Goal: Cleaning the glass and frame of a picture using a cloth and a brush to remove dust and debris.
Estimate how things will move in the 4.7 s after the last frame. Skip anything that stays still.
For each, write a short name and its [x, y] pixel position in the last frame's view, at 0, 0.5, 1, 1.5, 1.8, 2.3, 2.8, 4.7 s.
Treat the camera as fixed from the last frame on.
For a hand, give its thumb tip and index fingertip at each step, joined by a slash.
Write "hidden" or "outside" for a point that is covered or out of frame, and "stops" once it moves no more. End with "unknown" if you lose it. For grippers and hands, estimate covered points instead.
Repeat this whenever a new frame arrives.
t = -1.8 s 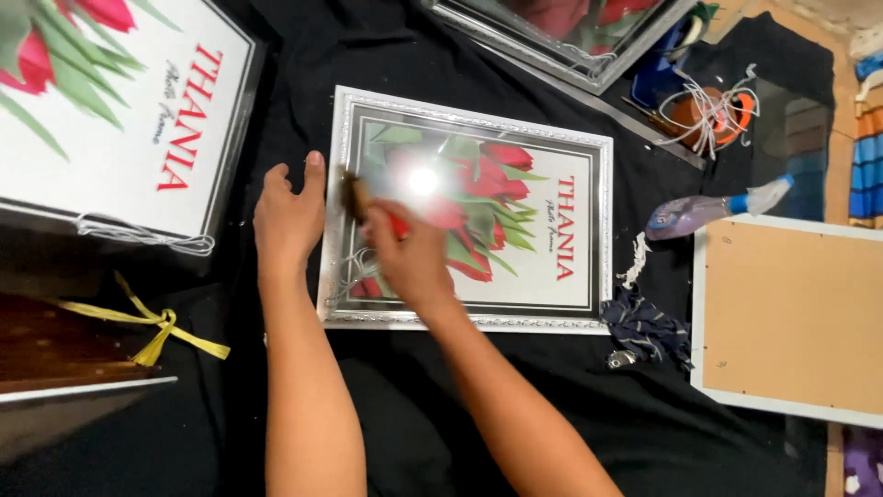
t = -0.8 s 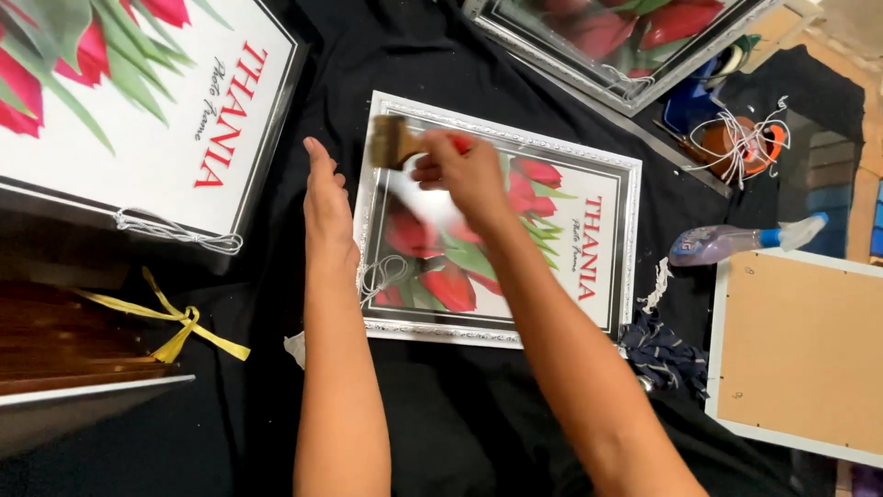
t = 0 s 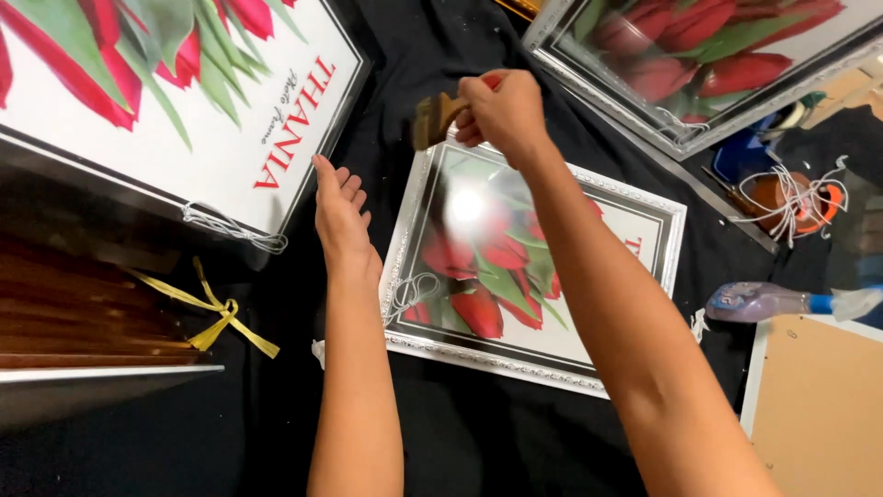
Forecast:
paintbrush with red-tipped wooden handle: [447, 112] [442, 79] [429, 201] [518, 378] [706, 392] [717, 202] [683, 346] hidden
silver picture frame with tulip print: [531, 262] [531, 262] [531, 262] [531, 262] [531, 262] [531, 262] [540, 258] [695, 228]
left hand: [312, 164]/[344, 171] [293, 154]/[335, 158] [295, 152]/[329, 161] [325, 163]/[340, 155] [352, 163]/[363, 164] [354, 150]/[363, 159] [433, 201]/[392, 198] [475, 210]/[445, 210]
right hand: [468, 90]/[463, 105] [457, 54]/[458, 78] [432, 198]/[433, 204] [536, 383]/[526, 384] [721, 393]/[706, 398] [733, 194]/[719, 198] [656, 379]/[664, 361] unknown

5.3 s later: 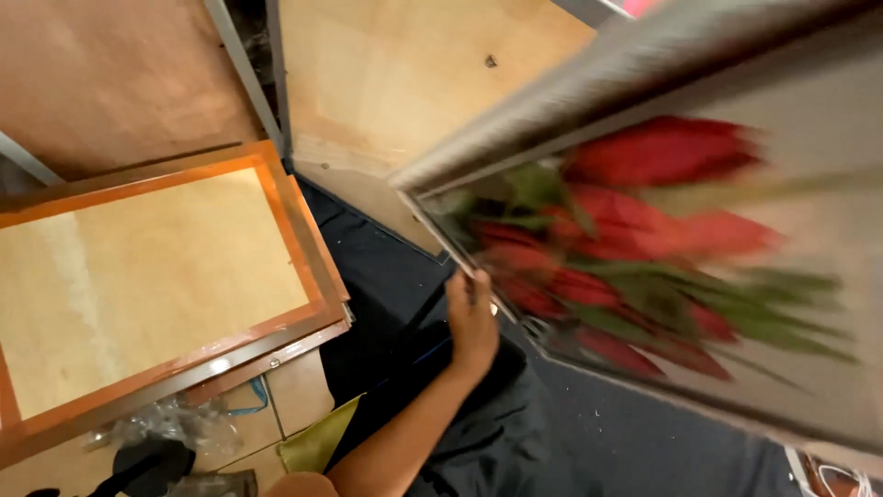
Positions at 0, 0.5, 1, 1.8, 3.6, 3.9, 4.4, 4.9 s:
silver picture frame with tulip print: [648, 248] [502, 148] [430, 120] [406, 96] hidden hidden [385, 230] [385, 230]
silver picture frame with tulip print: [860, 357] [860, 357] [860, 357] [860, 357] outside outside outside outside
left hand: [478, 275]/[475, 269] [393, 238]/[398, 231] [362, 221]/[372, 212] [348, 209]/[358, 207] [648, 331]/[631, 312] [648, 332]/[630, 312] [662, 327]/[641, 316] [672, 305]/[650, 306]

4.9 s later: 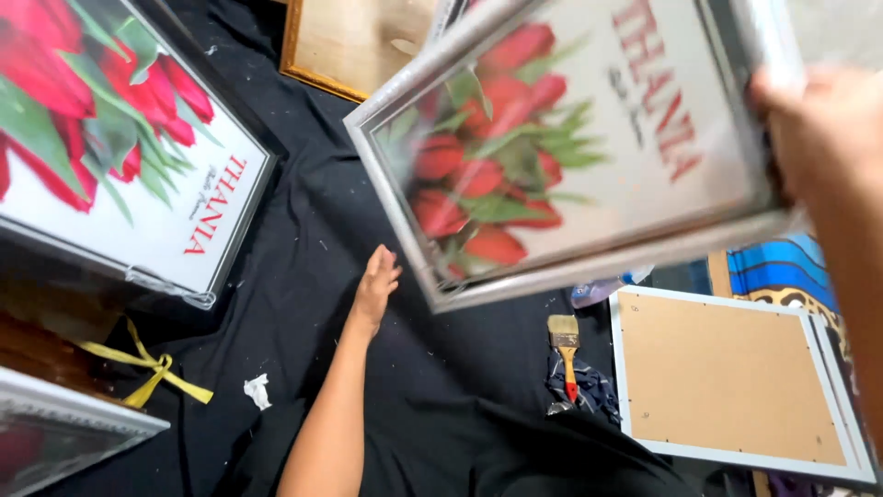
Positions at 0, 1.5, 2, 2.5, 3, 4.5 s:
paintbrush with red-tipped wooden handle: [567, 351] [567, 351] [573, 341] [605, 328] [574, 354] [537, 347]
silver picture frame with tulip print: [566, 145] [429, 281] [440, 284] [436, 285] [434, 281] [425, 269]
left hand: [384, 248]/[384, 248] [316, 245]/[300, 284] [336, 242]/[311, 256] [335, 242]/[323, 253] [333, 242]/[332, 253] [308, 233]/[307, 233]
right hand: [736, 88]/[781, 110] [542, 320]/[536, 314] [569, 358]/[580, 355] [616, 344]/[617, 332] [579, 343]/[572, 350] [536, 340]/[536, 346]

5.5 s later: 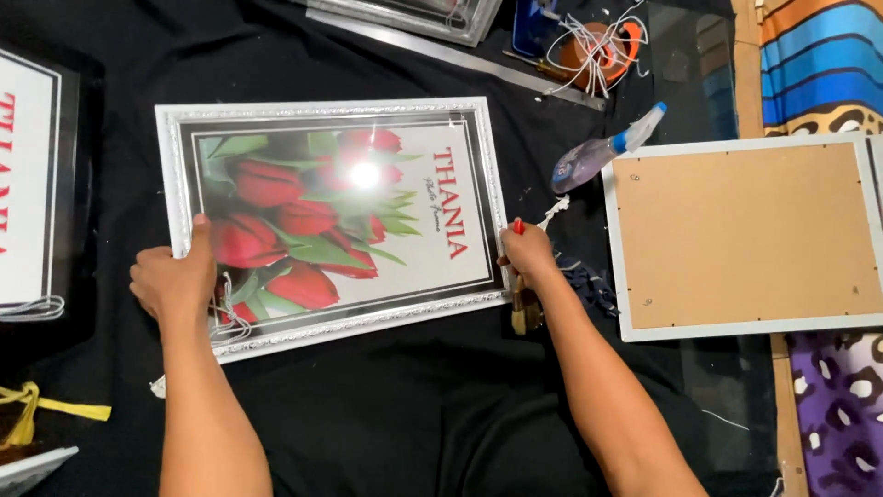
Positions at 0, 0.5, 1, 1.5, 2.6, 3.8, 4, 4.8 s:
paintbrush with red-tipped wooden handle: [521, 283] [521, 288] [521, 266] [543, 265] [576, 286] [502, 307] [350, 356] [218, 395]
silver picture frame with tulip print: [342, 224] [319, 223] [306, 178] [310, 182] [368, 270] [349, 221] [346, 228] [352, 218]
left hand: [200, 220]/[188, 270] [143, 213]/[146, 261] [33, 249]/[90, 259] [83, 229]/[118, 253] [202, 272]/[157, 280] [178, 215]/[120, 220] [125, 230]/[81, 234] outside/[22, 242]
right hand: [508, 234]/[501, 240] [512, 232]/[505, 234] [525, 203]/[524, 198] [539, 199]/[539, 197] [542, 248]/[563, 252] [497, 309]/[502, 284] [353, 365]/[353, 334] [239, 375]/[242, 373]

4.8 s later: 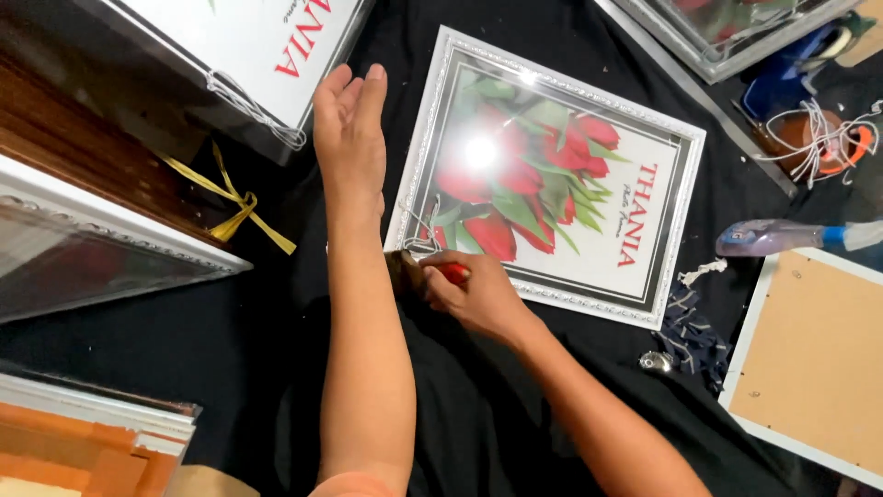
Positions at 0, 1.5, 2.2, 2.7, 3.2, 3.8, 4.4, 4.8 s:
paintbrush with red-tipped wooden handle: [421, 273] [512, 27] [690, 112] [511, 9] [497, 11] [466, 3] [703, 300] [721, 318]
left hand: [376, 72]/[350, 69] [407, 78]/[399, 83] [472, 107]/[437, 107] [455, 97]/[428, 98] [448, 113]/[421, 114] [422, 132]/[394, 142] [463, 183]/[428, 154] [477, 285]/[516, 232]
right hand: [431, 265]/[423, 265] [527, 12]/[519, 31] [689, 104]/[693, 112] outside/[529, 14] outside/[496, 17] outside [716, 295]/[702, 296] [741, 316]/[720, 320]

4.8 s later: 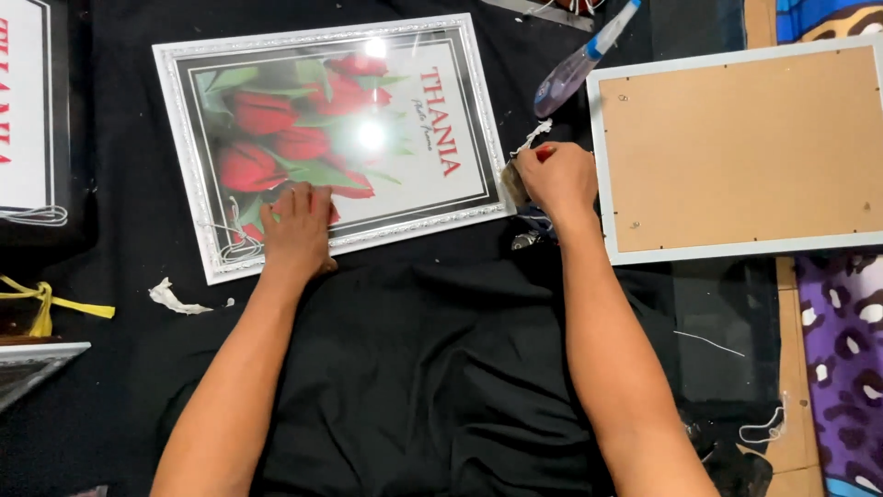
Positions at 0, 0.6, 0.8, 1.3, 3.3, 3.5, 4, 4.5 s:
paintbrush with red-tipped wooden handle: [523, 171] [519, 189] [523, 192] [429, 239] [282, 224] [271, 223] [348, 221] [265, 213]
left hand: [327, 255]/[323, 191] [348, 241]/[337, 196] [429, 303]/[438, 276] [439, 260]/[414, 231] [278, 219]/[278, 237] [277, 216]/[276, 236] [350, 218]/[336, 236] [267, 202]/[266, 227]
right hand: [535, 159]/[526, 172] [534, 171]/[527, 177] [530, 175]/[527, 183] [416, 222]/[431, 229] [602, 388]/[610, 394] [511, 394]/[537, 394] [419, 206]/[453, 205] [451, 173]/[460, 184]

